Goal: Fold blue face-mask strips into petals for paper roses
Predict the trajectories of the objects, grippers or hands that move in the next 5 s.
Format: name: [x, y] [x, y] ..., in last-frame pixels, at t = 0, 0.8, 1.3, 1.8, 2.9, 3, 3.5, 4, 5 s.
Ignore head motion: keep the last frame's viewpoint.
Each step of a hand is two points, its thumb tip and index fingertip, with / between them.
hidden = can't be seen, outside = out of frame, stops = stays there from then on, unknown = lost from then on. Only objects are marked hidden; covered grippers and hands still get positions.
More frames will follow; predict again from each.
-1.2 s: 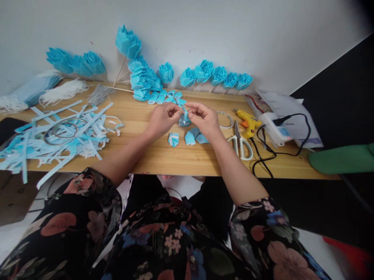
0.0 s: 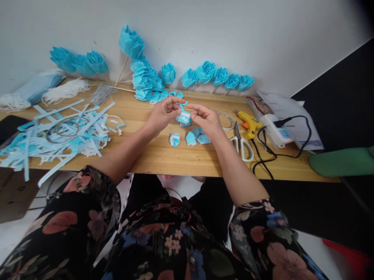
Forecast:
blue mask petal piece: [185, 116] [188, 116] [187, 117] [186, 117] [185, 118] [185, 118] [185, 118] [186, 118] [198, 101]
left hand: [181, 111]/[184, 104] [184, 112]/[182, 114] [185, 114]/[184, 116] [182, 114]/[184, 117] [181, 115]/[182, 118] [182, 114]/[182, 118] [182, 114]/[182, 117] [182, 116]/[182, 118] [141, 91]/[142, 92]
right hand: [189, 115]/[185, 107] [191, 114]/[188, 104] [190, 116]/[185, 106] [189, 116]/[184, 106] [189, 117]/[183, 108] [189, 117]/[183, 108] [189, 117]/[183, 107] [189, 117]/[183, 108] [204, 103]/[203, 96]

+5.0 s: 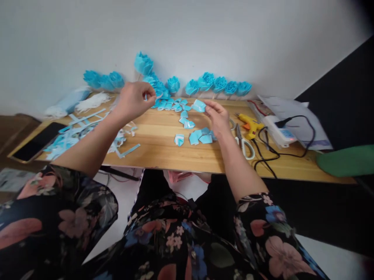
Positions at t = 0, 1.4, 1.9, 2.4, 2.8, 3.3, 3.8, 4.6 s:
blue mask petal piece: [199, 106] [166, 131] [166, 131] hidden hidden hidden hidden hidden
blue and white folded mask petal piece: [179, 140] [179, 140] [178, 141] [190, 121] [190, 130] [185, 133] [185, 129] [186, 122]
left hand: [152, 99]/[153, 100] [158, 122]/[160, 125] [168, 126]/[171, 127] [190, 124]/[187, 128] [191, 129]/[187, 132] [190, 128]/[185, 131] [189, 131]/[185, 133] [184, 120]/[180, 122]
right hand: [204, 107]/[204, 102] [175, 123]/[168, 125] [180, 139]/[183, 139] [193, 123]/[198, 125] [192, 126]/[190, 121] [188, 133]/[185, 124] [187, 134]/[188, 128] [189, 125]/[193, 130]

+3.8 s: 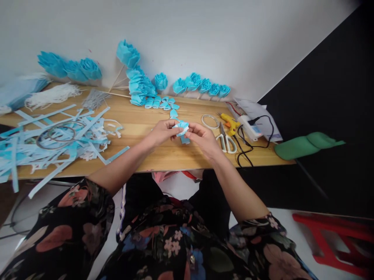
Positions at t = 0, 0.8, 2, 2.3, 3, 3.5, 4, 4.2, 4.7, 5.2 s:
blue and white folded mask petal piece: [182, 128] [183, 120] [182, 117] [182, 117] [181, 119] [180, 114] [178, 117] [179, 118] [178, 115] [182, 114]
left hand: [186, 130]/[180, 132] [180, 118]/[174, 121] [176, 124]/[178, 125] [175, 124]/[178, 127] [178, 122]/[178, 125] [172, 112]/[172, 117] [179, 123]/[178, 125] [178, 124]/[177, 126] [175, 120]/[173, 122] [170, 110]/[173, 110]
right hand: [184, 132]/[183, 127] [186, 124]/[188, 129] [182, 123]/[181, 127] [183, 123]/[181, 127] [183, 123]/[182, 126] [184, 120]/[183, 123] [182, 122]/[182, 128] [180, 125]/[183, 128] [185, 118]/[182, 118] [186, 117]/[187, 120]

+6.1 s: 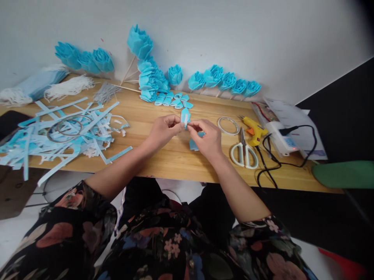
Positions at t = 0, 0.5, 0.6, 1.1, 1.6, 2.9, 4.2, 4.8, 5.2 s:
right hand: [189, 127]/[187, 129] [192, 127]/[188, 130] [192, 127]/[188, 130] [192, 126]/[188, 128] [190, 126]/[191, 110] [190, 125]/[187, 127] [194, 124]/[191, 128] [191, 124]/[187, 127] [193, 125]/[191, 129]

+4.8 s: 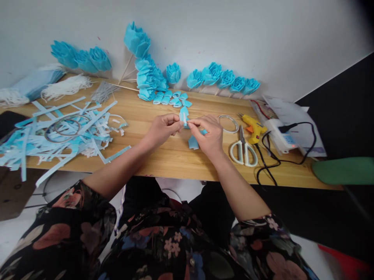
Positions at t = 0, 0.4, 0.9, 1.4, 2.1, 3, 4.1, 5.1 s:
right hand: [189, 123]/[186, 126] [191, 123]/[189, 128] [193, 120]/[189, 125] [191, 123]/[190, 127] [195, 122]/[193, 126] [188, 127]/[188, 110] [194, 121]/[193, 109] [190, 124]/[188, 130]

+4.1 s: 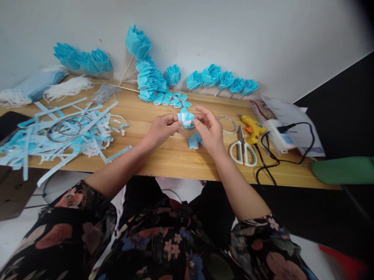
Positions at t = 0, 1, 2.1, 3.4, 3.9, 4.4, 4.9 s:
right hand: [194, 121]/[194, 110] [191, 124]/[188, 130] [192, 123]/[188, 124] [191, 124]/[189, 114] [192, 124]/[190, 127] [189, 127]/[189, 129] [190, 125]/[188, 130]

